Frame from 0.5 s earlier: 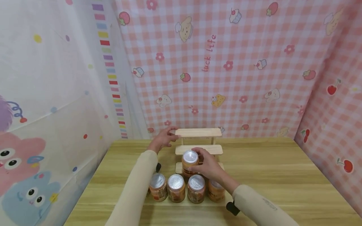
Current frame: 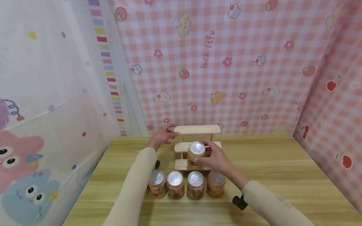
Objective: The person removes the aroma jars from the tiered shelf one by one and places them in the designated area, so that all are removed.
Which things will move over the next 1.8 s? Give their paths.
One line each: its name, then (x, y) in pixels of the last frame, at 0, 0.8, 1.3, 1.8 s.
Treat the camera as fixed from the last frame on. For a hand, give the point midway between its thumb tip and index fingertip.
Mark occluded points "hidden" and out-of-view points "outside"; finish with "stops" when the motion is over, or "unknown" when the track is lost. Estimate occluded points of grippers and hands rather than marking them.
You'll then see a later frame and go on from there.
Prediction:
orange aroma jar with silver lid: (196, 154) (215, 149) (230, 155) (238, 168)
right hand: (195, 149) (214, 144) (229, 149) (236, 162)

